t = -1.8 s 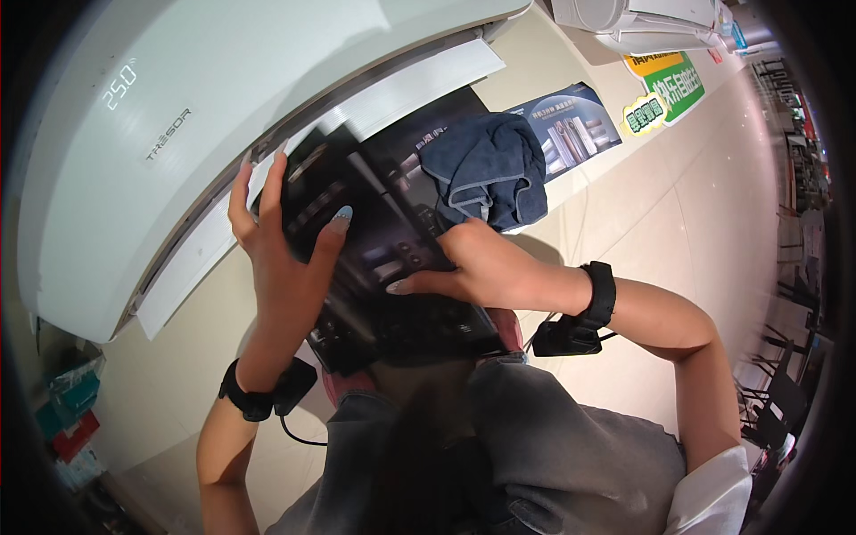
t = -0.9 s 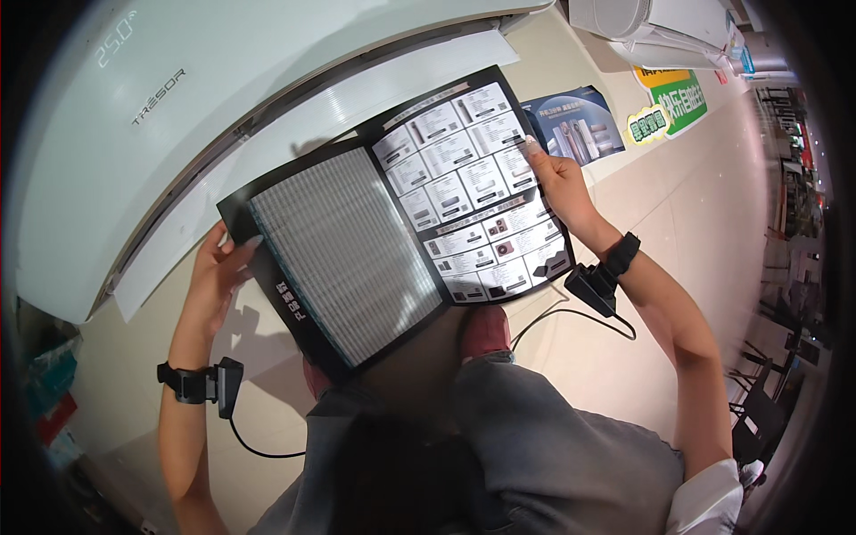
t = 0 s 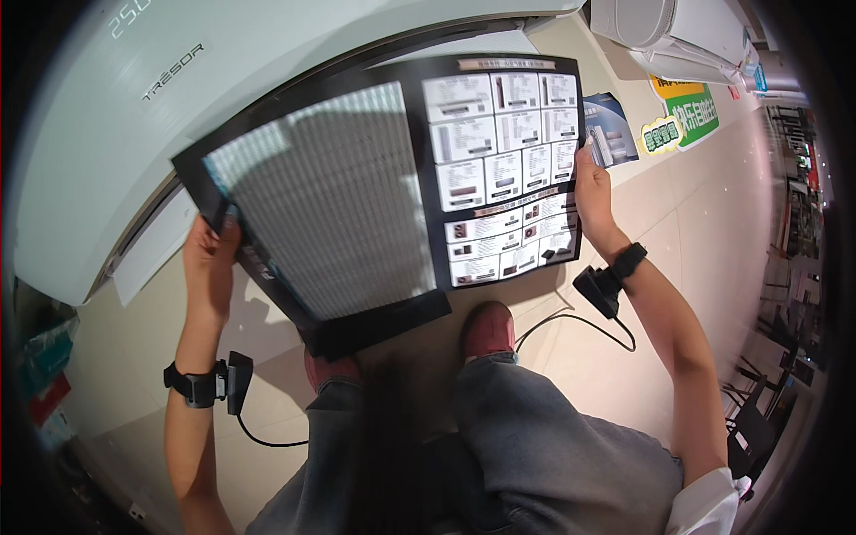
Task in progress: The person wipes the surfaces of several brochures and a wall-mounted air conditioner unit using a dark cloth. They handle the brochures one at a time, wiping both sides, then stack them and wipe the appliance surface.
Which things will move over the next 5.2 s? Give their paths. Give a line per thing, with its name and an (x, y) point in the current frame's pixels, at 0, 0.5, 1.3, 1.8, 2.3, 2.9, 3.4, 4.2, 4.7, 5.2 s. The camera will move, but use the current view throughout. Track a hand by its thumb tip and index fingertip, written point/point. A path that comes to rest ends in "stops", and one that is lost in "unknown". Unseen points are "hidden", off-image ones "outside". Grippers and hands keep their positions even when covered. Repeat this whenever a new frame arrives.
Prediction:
dark blue cloth: (531, 149) (531, 149) (531, 149) (497, 165) (501, 149) (389, 210) (401, 273) (398, 189) (383, 213) (386, 138)
black brochure with white headline: (408, 198) (357, 238) (364, 224) (364, 233) (383, 245) (396, 278) (365, 233) (382, 263) (397, 268) (386, 267)
left hand: (230, 218)/(235, 203) (177, 175)/(185, 126) (280, 210)/(296, 193) (302, 223)/(315, 214) (306, 229)/(324, 216) (303, 229)/(324, 223) (310, 232)/(324, 227) (303, 228)/(321, 221) (311, 231)/(326, 228) (299, 221)/(330, 225)
right hand: (579, 148)/(553, 160) (507, 131)/(429, 156) (464, 208)/(466, 201) (501, 159)/(516, 123) (500, 138)/(505, 113) (386, 284)/(350, 241) (414, 354)/(382, 358) (376, 316)/(328, 264) (420, 244)/(375, 199) (452, 213)/(410, 161)

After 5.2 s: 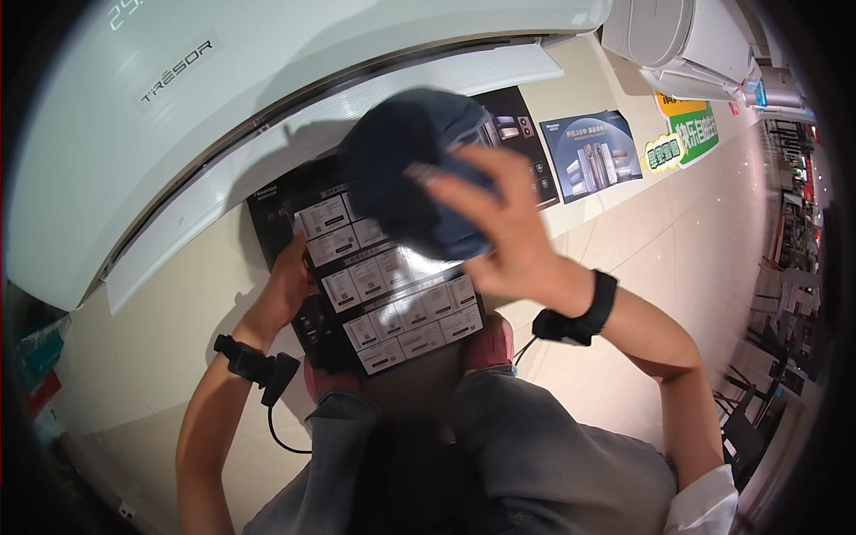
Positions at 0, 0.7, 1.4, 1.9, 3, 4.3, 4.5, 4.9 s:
dark blue cloth: (415, 167) (346, 190) (417, 367) (494, 298) (507, 229) (501, 85) (448, 166) (406, 303)
black brochure with white headline: (388, 278) (387, 262) (384, 249) (143, 308) (387, 184) (466, 318) (451, 338) (406, 232)
left hand: (301, 229)/(331, 233) (284, 219)/(330, 217) (281, 210)/(323, 208) (186, 169)/(193, 184) (350, 233)/(347, 190) (340, 234)/(434, 220) (330, 211)/(434, 206) (329, 230)/(358, 222)
right hand: (464, 234)/(428, 184) (316, 251)/(277, 217) (445, 410)/(421, 413) (485, 310)/(444, 276) (490, 213)/(483, 177) (484, 190)/(469, 121) (463, 265)/(435, 230) (433, 349)/(399, 362)

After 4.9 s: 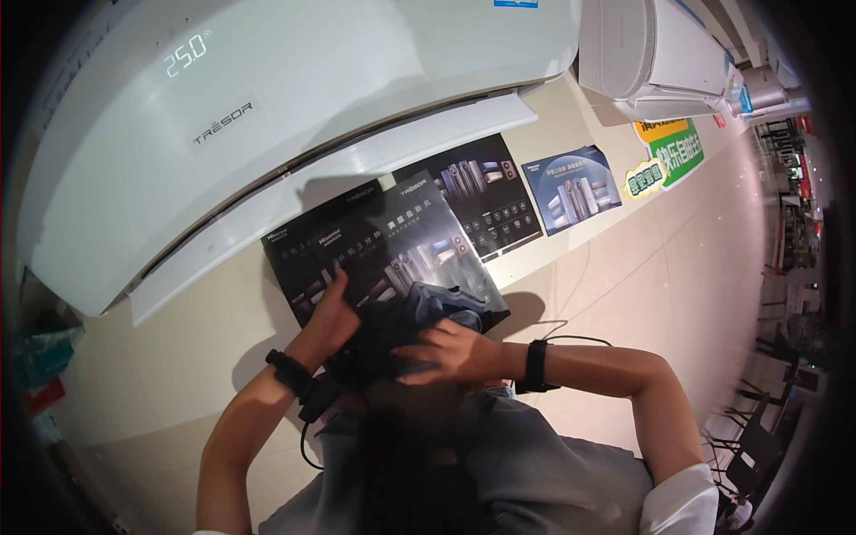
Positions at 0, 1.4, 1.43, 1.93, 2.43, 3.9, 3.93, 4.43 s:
dark blue cloth: (408, 325) (458, 217) (460, 216) (460, 216) (459, 215) (344, 253) (334, 262) (401, 223)
black brochure with white headline: (408, 265) (241, 322) stops
black brochure with white headline: (301, 267) (362, 281) (364, 280) (379, 281) (386, 281) (396, 300) (397, 304) (396, 294)
left hand: (342, 266)/(368, 261) (299, 311)/(281, 298) (300, 311)/(284, 299) (317, 301)/(297, 290) (344, 291)/(345, 280) (331, 294)/(340, 282) stops
right hand: (433, 371)/(403, 380) (485, 212)/(487, 180) (485, 212)/(487, 181) (486, 214)/(488, 181) (486, 211)/(487, 179) (353, 264)/(321, 229) (343, 269)/(309, 237) (428, 235)/(391, 200)

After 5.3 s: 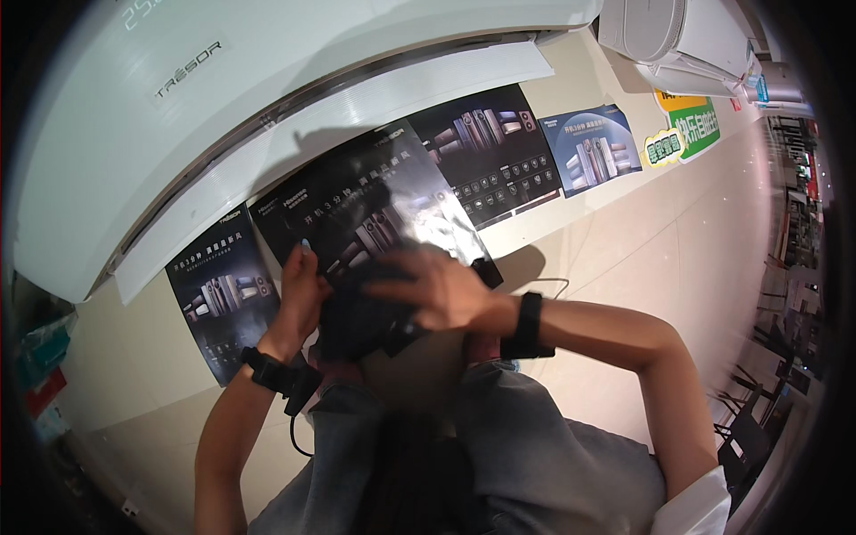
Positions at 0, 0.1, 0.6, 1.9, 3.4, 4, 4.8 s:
dark blue cloth: (374, 297) (377, 268) (387, 304) (466, 286) (421, 299) (391, 259) (395, 172)
black brochure with white headline: (381, 230) (377, 221) (380, 234) (404, 260) (343, 245) (303, 235) (387, 317)
left hand: (307, 248)/(322, 244) (306, 247)/(321, 242) (300, 243)/(318, 236) (363, 230)/(378, 230) (345, 247)/(356, 235) (340, 238)/(348, 221) (384, 268)/(378, 242)
right hand: (414, 309)/(369, 285) (431, 268)/(392, 238) (405, 347)/(370, 344) (456, 318)/(424, 266) (439, 330)/(415, 311) (417, 319)/(388, 309) (373, 216)/(373, 153)

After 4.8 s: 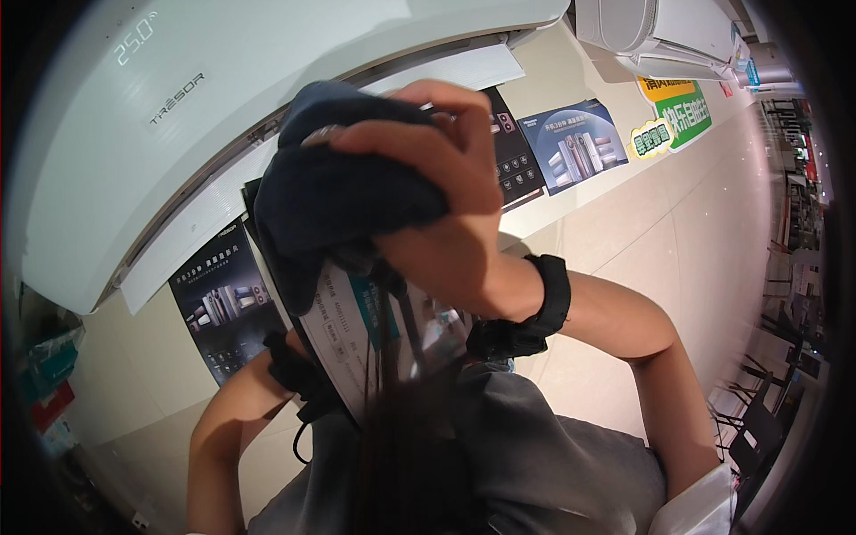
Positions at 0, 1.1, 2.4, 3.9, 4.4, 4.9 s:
dark blue cloth: (348, 181) hidden (427, 302) (443, 304) (412, 223) (387, 243)
black brochure with white headline: (374, 321) (425, 297) (233, 305) (221, 306) stops
black brochure with gold lettering: (326, 248) (326, 248) (326, 248) (373, 252) (380, 273) (368, 264)
left hand: (368, 274)/(364, 250) (403, 296)/(388, 238) (184, 306)/(159, 311) (315, 309)/(315, 279) (333, 301)/(331, 273) (329, 304)/(331, 280)
right hand: (336, 222)/(321, 165) (432, 305)/(406, 281) (438, 296)/(414, 267) (458, 299)/(427, 269) (425, 272)/(390, 247) (437, 241)/(409, 216)

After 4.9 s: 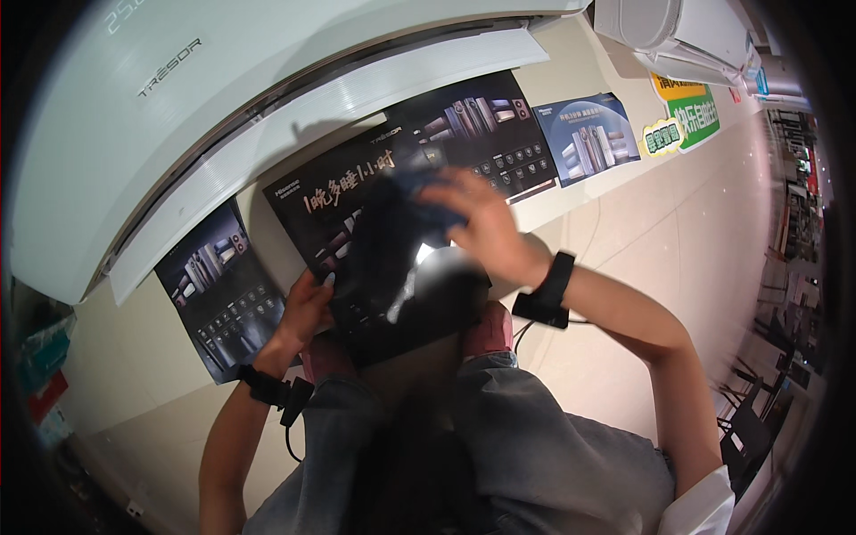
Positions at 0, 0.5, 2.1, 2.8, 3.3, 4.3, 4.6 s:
dark blue cloth: (399, 227) (421, 190) (426, 191) (394, 205) (393, 185) (374, 289) (394, 255)
black brochure with gold lettering: (374, 247) (363, 241) (386, 262) (411, 299) (396, 299) (354, 180) (329, 167)
left hand: (332, 287)/(334, 262) (323, 260)/(297, 239) (334, 269)/(352, 262) (381, 307)/(382, 273) (359, 287)/(352, 242) (249, 215)/(304, 189) (229, 221)/(276, 182)
right hand: (451, 228)/(423, 201) (423, 271)/(398, 216) (426, 196)/(396, 147) (413, 232)/(372, 173) (420, 189)/(396, 123) (417, 333)/(354, 326) (436, 269)/(403, 249)

